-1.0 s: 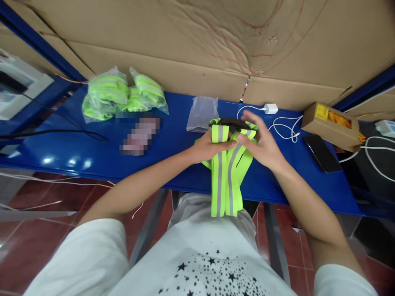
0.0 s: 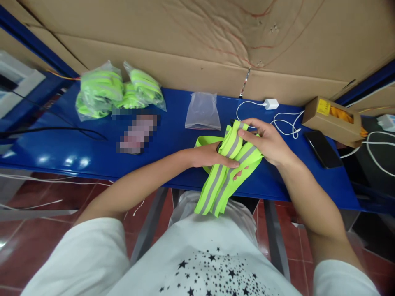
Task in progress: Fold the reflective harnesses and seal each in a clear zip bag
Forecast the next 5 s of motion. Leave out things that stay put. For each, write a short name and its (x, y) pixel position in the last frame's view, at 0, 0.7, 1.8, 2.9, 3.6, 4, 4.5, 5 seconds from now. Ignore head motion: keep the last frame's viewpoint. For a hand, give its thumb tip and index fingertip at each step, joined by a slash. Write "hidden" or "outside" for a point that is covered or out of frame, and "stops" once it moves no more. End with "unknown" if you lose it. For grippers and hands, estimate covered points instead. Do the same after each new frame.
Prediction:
left hand: (244, 169)/(244, 170) (242, 171)/(241, 172) (241, 164)/(246, 163) (237, 170)/(244, 165) (238, 165)/(241, 164) (238, 163)/(238, 163) (235, 168)/(237, 167) (236, 168)/(239, 164)
right hand: (235, 132)/(241, 134) (234, 131)/(232, 128) (228, 138)/(228, 136) (244, 125)/(235, 124) (246, 122)/(238, 127) (248, 122)/(240, 126) (236, 124)/(227, 137) (237, 124)/(228, 142)

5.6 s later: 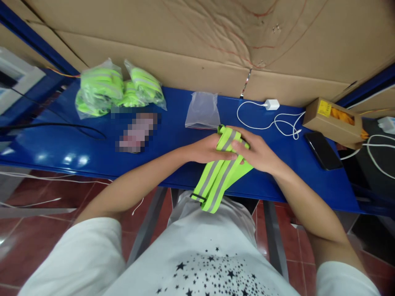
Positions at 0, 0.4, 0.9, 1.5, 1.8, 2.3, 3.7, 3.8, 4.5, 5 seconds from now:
neon yellow reflective harness: (222, 164) (228, 163) (229, 155) (236, 152) (238, 151) (239, 154) (230, 155) (230, 155) (227, 147) (227, 149)
left hand: (240, 161)/(241, 158) (239, 161)/(243, 154) (241, 171)/(242, 168) (241, 175)/(253, 173) (238, 190)/(257, 182) (243, 181)/(260, 180) unknown
right hand: (229, 142)/(223, 131) (227, 145)/(228, 124) (232, 139)/(232, 125) (237, 145)/(247, 115) (242, 138)/(251, 111) (246, 134)/(249, 114) (238, 129)/(234, 132) (237, 130)/(236, 130) (223, 157)/(227, 123) (223, 155)/(225, 128)

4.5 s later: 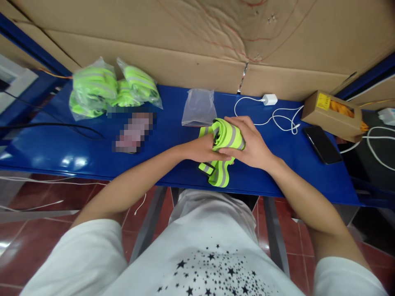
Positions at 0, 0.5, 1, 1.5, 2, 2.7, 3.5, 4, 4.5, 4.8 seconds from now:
neon yellow reflective harness: (223, 144) (224, 146) (229, 142) (232, 137) (243, 125) (244, 126) (245, 129) (239, 140) (232, 144) (229, 141)
left hand: (233, 161)/(232, 153) (232, 162)/(233, 156) (233, 162)/(236, 153) (233, 161)/(237, 149) (233, 149)/(225, 151) (250, 165)/(252, 150) (241, 151)/(241, 142) (236, 166)/(243, 152) (236, 161)/(238, 150) (237, 165)/(237, 152)
right hand: (220, 154)/(223, 119) (220, 152)/(221, 125) (224, 144)/(230, 116) (231, 143)/(237, 112) (233, 141)/(248, 104) (234, 129)/(250, 99) (252, 113)/(240, 120) (240, 122)/(232, 119) (234, 135)/(227, 122) (222, 148)/(224, 120)

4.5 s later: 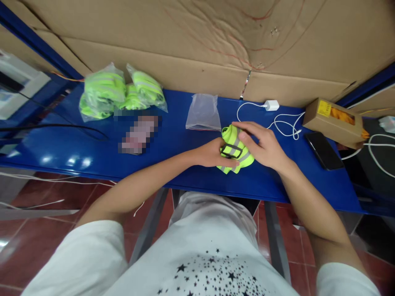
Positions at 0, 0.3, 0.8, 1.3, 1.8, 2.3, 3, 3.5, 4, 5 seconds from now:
neon yellow reflective harness: (235, 148) (232, 145) (235, 141) (245, 133) (258, 115) (236, 125) (234, 134) (230, 129) (244, 124) (243, 119)
clear zip bag: (204, 113) (204, 113) (204, 113) (204, 113) (204, 113) (204, 113) (204, 113) (204, 113) (207, 110) (210, 124)
left hand: (239, 165)/(240, 153) (239, 169)/(239, 156) (240, 163)/(241, 151) (234, 143)/(231, 140) (239, 137)/(233, 102) (228, 121)/(232, 112) (240, 129)/(240, 122) (232, 123)/(230, 118) (215, 125)/(214, 115) (220, 141)/(221, 102)
right hand: (237, 139)/(231, 126) (225, 151)/(227, 124) (230, 144)/(234, 120) (256, 117)/(248, 124) (270, 111)/(274, 102) (243, 127)/(235, 119) (244, 122)/(239, 116) (237, 128)/(230, 118) (249, 117)/(244, 117) (242, 129)/(243, 110)

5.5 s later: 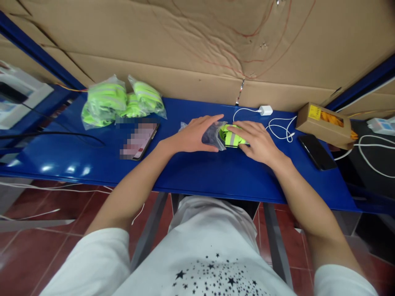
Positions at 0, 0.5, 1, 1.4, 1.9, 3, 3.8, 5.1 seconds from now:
neon yellow reflective harness: (232, 136) (225, 146) (224, 147) (225, 148) (223, 152) (228, 167) (226, 165) (226, 148)
clear zip bag: (209, 135) (204, 144) (201, 143) (199, 143) (191, 140) (201, 171) (202, 171) (192, 143)
left hand: (219, 152)/(224, 116) (221, 163)/(230, 128) (223, 160)/(228, 125) (224, 158)/(230, 127) (223, 160)/(234, 129) (221, 185)/(245, 150) (230, 180)/(243, 143) (225, 166)/(234, 124)
right hand: (241, 143)/(227, 129) (234, 150)/(218, 138) (222, 152)/(219, 136) (222, 149)/(220, 141) (219, 150)/(216, 148) (224, 168)/(216, 158) (222, 164)/(218, 152) (225, 146)/(224, 144)

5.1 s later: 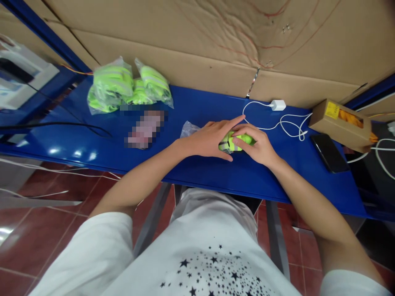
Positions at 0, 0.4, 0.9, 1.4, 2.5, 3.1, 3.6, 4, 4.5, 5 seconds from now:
neon yellow reflective harness: (235, 142) (232, 146) (237, 130) (235, 135) (212, 150) (210, 150) (212, 143) (213, 145) (214, 141) (213, 136)
clear zip bag: (201, 136) (197, 136) (196, 129) (198, 132) (219, 146) (213, 145) (215, 138) (216, 139) (217, 134) (217, 127)
left hand: (233, 162)/(245, 118) (236, 158)/(245, 119) (242, 144)/(242, 106) (236, 142)/(247, 114) (230, 146)/(239, 133) (232, 133)/(235, 133) (228, 123)/(232, 123) (233, 129)/(233, 126) (224, 105)/(225, 119) (218, 94)/(219, 112)
right hand: (235, 140)/(233, 139) (235, 141)/(232, 138) (238, 136)/(245, 121) (230, 140)/(239, 131) (235, 151)/(225, 149) (233, 143)/(231, 134) (238, 133)/(237, 137) (235, 135)/(235, 140) (243, 126)/(242, 128) (244, 123)/(243, 130)

